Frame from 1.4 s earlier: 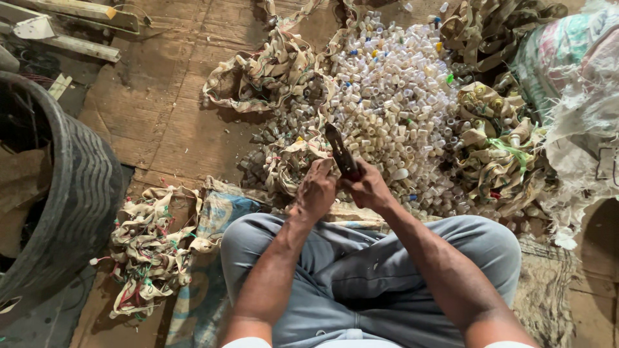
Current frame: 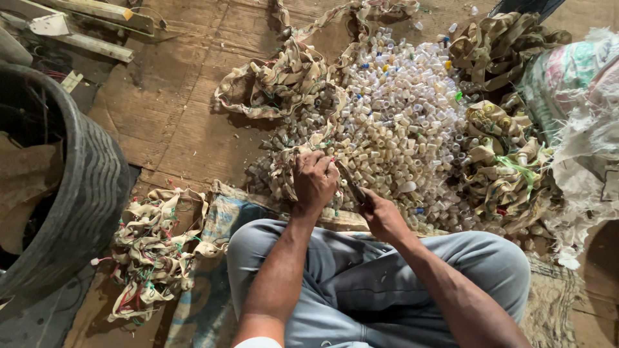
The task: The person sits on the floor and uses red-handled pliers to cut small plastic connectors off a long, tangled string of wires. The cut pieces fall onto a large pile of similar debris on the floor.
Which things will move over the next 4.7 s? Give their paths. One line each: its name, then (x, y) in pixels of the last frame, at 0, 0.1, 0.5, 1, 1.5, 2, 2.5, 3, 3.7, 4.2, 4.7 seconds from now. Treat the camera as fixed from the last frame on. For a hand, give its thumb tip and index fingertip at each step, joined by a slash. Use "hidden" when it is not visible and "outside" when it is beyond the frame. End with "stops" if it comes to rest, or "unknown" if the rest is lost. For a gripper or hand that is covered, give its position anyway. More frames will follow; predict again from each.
red-handled pliers: (356, 192) (356, 192) (355, 192) (359, 196) (358, 192) (369, 190) (366, 188) (376, 166) (374, 168) (383, 169) (374, 172)
tangled beige string of wires: (291, 171) (291, 171) (290, 171) (292, 172) (293, 172) (293, 168) (306, 170) (307, 170) (298, 172) stops
left hand: (330, 164)/(329, 158) (331, 165)/(330, 159) (332, 169)/(330, 164) (331, 173)/(333, 175) (332, 167)/(335, 168) (330, 164)/(330, 159) (305, 172)/(307, 164) (341, 201)/(344, 199) (347, 188)/(344, 168) (350, 183)/(346, 175) (345, 173)/(346, 172)
right hand: (362, 209)/(358, 190) (360, 210)/(356, 189) (357, 206)/(357, 186) (358, 207)/(358, 186) (347, 199)/(355, 211) (363, 190)/(365, 203) (358, 190)/(352, 190) (358, 174)/(364, 161) (360, 179)/(363, 160) (367, 174)/(373, 158) (364, 174)/(365, 169)

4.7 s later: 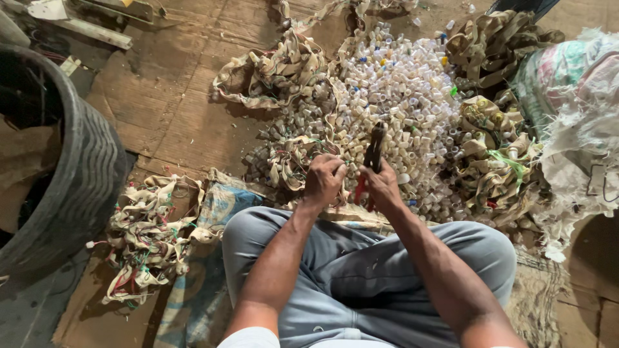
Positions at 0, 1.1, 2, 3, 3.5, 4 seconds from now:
red-handled pliers: (371, 164) (368, 181) (361, 185) (371, 177) (365, 184) (372, 167)
left hand: (343, 164)/(344, 164) (334, 156)/(332, 154) (339, 164)/(340, 157) (344, 173)/(347, 177) (317, 157)/(323, 154) (342, 165)/(336, 165)
right hand: (362, 166)/(362, 161) (375, 200)/(367, 195) (363, 202)/(359, 194) (369, 181)/(365, 189) (358, 188)/(366, 203) (357, 174)/(358, 172)

